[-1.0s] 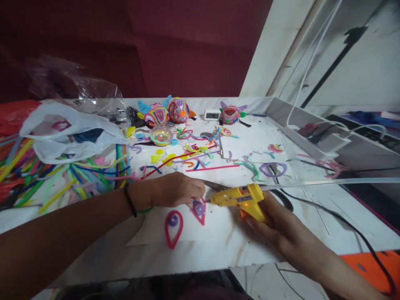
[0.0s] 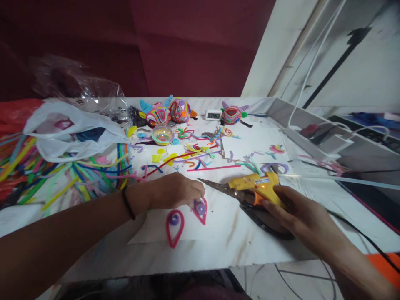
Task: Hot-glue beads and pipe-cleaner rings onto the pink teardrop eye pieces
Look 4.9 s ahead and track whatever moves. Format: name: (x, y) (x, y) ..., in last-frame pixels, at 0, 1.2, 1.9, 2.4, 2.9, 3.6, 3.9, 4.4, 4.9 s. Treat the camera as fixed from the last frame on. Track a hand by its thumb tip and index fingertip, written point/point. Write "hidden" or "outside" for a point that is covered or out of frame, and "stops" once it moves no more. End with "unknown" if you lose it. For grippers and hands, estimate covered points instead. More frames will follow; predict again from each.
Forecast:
left hand: (198, 200)/(193, 207) (197, 200)/(194, 206) (196, 202)/(196, 203) (195, 203)/(191, 202) (193, 200)/(188, 205) (188, 203)/(191, 203) (182, 205)/(188, 209) stops
right hand: (262, 200)/(267, 196) (211, 218)/(204, 209) (213, 220)/(205, 215) (211, 220)/(206, 215) (211, 220)/(205, 216) (212, 220)/(205, 216) (212, 220)/(206, 216) (212, 215)/(203, 208) (213, 218)/(205, 204)

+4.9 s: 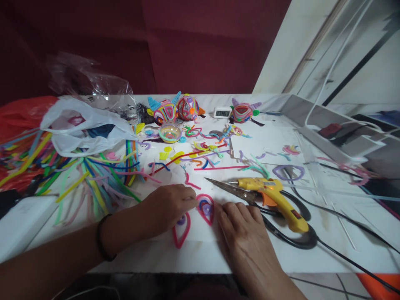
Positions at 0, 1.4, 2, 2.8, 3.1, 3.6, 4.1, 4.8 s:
left hand: (188, 206)/(196, 210) (179, 262)/(183, 217) (182, 244)/(182, 214) (182, 236)/(180, 208) (183, 234)/(182, 209) (182, 232)/(181, 210) (181, 237)/(180, 214) (182, 241)/(181, 223)
right hand: (221, 219)/(212, 204) (230, 239)/(232, 244) (230, 238)/(232, 243) (233, 234)/(232, 241) (234, 233)/(232, 238) (236, 235)/(234, 244) (234, 241)/(231, 245) (231, 242)/(232, 244)

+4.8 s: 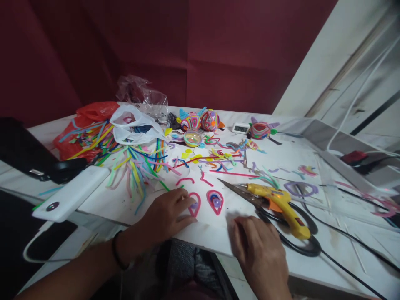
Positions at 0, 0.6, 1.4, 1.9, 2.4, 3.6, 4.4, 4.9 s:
yellow hot glue gun: (277, 198) (277, 198) (279, 193) (289, 191) (280, 198) (256, 227) (248, 248) hidden
left hand: (194, 217)/(195, 204) (193, 203)/(198, 203) (189, 204)/(189, 207) (188, 204)/(192, 205) (187, 206)/(192, 194) (192, 215)/(199, 198) (192, 211)/(198, 197) (192, 212)/(198, 197)
right hand: (234, 225)/(235, 228) (271, 216)/(274, 207) (284, 203)/(291, 213) (289, 217)/(290, 212) (276, 223)/(279, 217) (247, 247)/(250, 244) (237, 262)/(237, 256) unknown

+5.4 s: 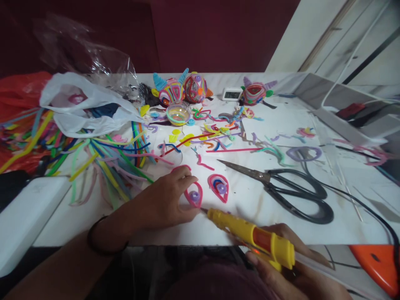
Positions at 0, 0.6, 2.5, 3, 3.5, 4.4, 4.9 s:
yellow hot glue gun: hidden (248, 234) (260, 234) hidden hidden (253, 208) (244, 184)

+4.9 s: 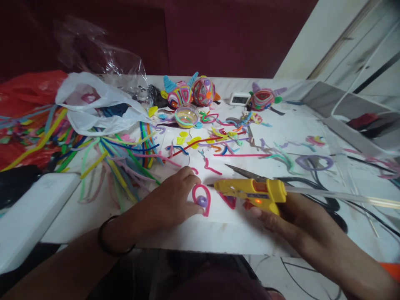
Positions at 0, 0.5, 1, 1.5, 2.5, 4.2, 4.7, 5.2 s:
yellow hot glue gun: (255, 191) (244, 184) (239, 183) (239, 183) (242, 184) (322, 201) (311, 182) (292, 179)
right hand: (252, 208)/(252, 205) (244, 199)/(241, 191) (239, 196)/(237, 189) (240, 197)/(243, 194) (242, 197)/(241, 189) (313, 214)/(305, 218) (309, 186)/(322, 209) (312, 187)/(307, 187)

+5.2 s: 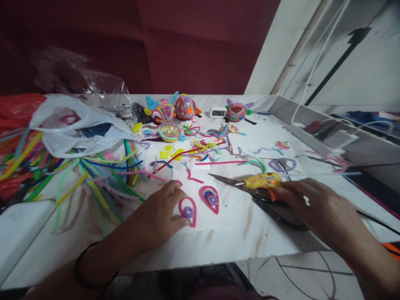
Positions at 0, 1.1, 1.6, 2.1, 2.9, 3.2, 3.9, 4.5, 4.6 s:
left hand: (183, 217)/(187, 207) (182, 216)/(184, 213) (183, 216)/(181, 214) (183, 218)/(182, 214) (182, 223)/(178, 221) (182, 225)/(183, 221) (183, 227)/(183, 226) (184, 225)/(184, 220) (184, 225)/(184, 219)
right hand: (280, 189)/(278, 188) (200, 226)/(189, 209) (201, 221)/(188, 205) (197, 217)/(188, 204) (200, 217)/(187, 214) (206, 218)/(191, 218) (206, 220)/(190, 214) (218, 222)/(199, 217) (218, 223)/(198, 218)

